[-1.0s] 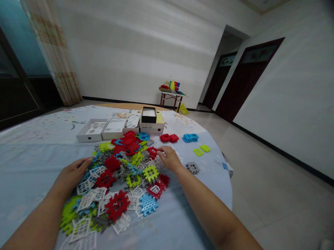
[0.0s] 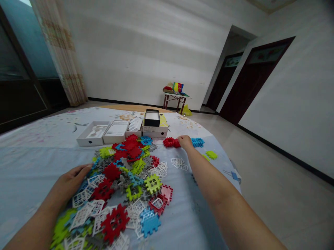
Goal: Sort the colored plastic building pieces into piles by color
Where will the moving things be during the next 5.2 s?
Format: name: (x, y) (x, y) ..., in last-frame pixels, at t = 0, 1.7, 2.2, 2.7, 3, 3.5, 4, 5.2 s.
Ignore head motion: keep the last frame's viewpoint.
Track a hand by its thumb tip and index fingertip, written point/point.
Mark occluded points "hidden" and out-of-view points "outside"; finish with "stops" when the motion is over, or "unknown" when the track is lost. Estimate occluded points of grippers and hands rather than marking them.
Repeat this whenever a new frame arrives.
white lattice window piece: hidden hidden hidden hidden (155, 172) (155, 172) (156, 173) (178, 161)
right hand: (178, 139)/(176, 141) (181, 147)/(181, 143) (176, 146)/(180, 141) (177, 145)/(180, 138) (164, 160)/(162, 154) (164, 172)/(158, 164) (161, 171)/(158, 169) (193, 152)/(191, 149)

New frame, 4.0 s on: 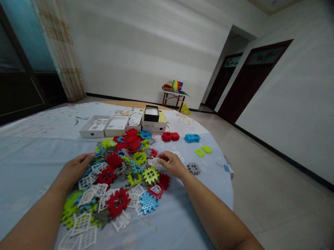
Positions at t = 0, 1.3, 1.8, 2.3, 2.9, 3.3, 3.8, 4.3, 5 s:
lime green four-pane building piece: (151, 175) (151, 175) (151, 175) (151, 176) (157, 165) (194, 145) (201, 150) stops
white lattice window piece: (154, 162) (175, 153) stops
right hand: (159, 161)/(156, 159) (189, 145)/(187, 143) (174, 154)/(172, 152) (153, 188)/(151, 171) (161, 173)/(159, 160) (195, 150)/(197, 144) (205, 155)/(202, 149) (200, 155)/(199, 151) (195, 155)/(193, 156)

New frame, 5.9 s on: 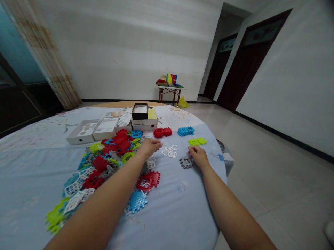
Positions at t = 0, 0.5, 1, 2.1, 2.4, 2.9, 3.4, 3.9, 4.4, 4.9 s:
white lattice window piece: hidden (152, 162) (151, 161) (164, 144) (166, 148) (166, 148) hidden hidden hidden hidden
small white window piece: hidden hidden hidden hidden (153, 141) (157, 143) (166, 146) (166, 146) hidden hidden
left hand: (163, 145)/(160, 146) (152, 164)/(153, 161) (152, 165)/(152, 162) (165, 142)/(163, 145) (155, 140)/(153, 145) (156, 145)/(154, 143) (153, 163)/(153, 159) (155, 151)/(152, 155) (161, 141)/(161, 143) (124, 154)/(124, 154)

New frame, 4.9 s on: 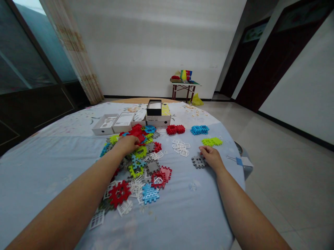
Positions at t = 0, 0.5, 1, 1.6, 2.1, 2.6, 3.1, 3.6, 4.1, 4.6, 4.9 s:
lime green round-hole building piece: (141, 151) (143, 150) (145, 149) (148, 145) (149, 145) (149, 145) (149, 145) (149, 145) (149, 145) (149, 143) (157, 147)
red building piece: hidden hidden hidden (142, 142) (142, 154) (143, 153) (172, 126) (174, 129) (171, 128) stops
left hand: (138, 147)/(138, 147) (146, 156)/(144, 152) (144, 160)/(147, 148) (146, 142)/(146, 140) (150, 156)/(139, 153) (146, 157)/(145, 144) (171, 130)/(172, 120) (181, 130)/(179, 119) (158, 142)/(156, 138) (149, 147)/(148, 146) (155, 146)/(154, 149)

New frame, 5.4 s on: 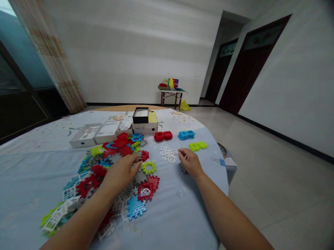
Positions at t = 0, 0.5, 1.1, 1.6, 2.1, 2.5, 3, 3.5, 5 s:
lime green round-hole building piece: (149, 167) (147, 164) (201, 142) (200, 144) stops
solid red building piece: (99, 171) (99, 171) (99, 171) (99, 171) (99, 171) (95, 169) (96, 163) (112, 165) (167, 134)
left hand: (142, 163)/(141, 158) (140, 182)/(140, 174) (140, 183)/(139, 175) (127, 177)/(127, 167) (105, 171)/(102, 159) (102, 171)/(102, 162) (98, 161)/(103, 160) (110, 160)/(116, 161) (102, 156)/(110, 157)
right hand: (179, 155)/(177, 152) (144, 171)/(150, 161) (199, 146)/(202, 141) (196, 143)/(197, 138) (140, 203)/(136, 178) (136, 189)/(134, 173) (136, 187)/(135, 173) (127, 181)/(128, 164) (167, 134)/(171, 132)

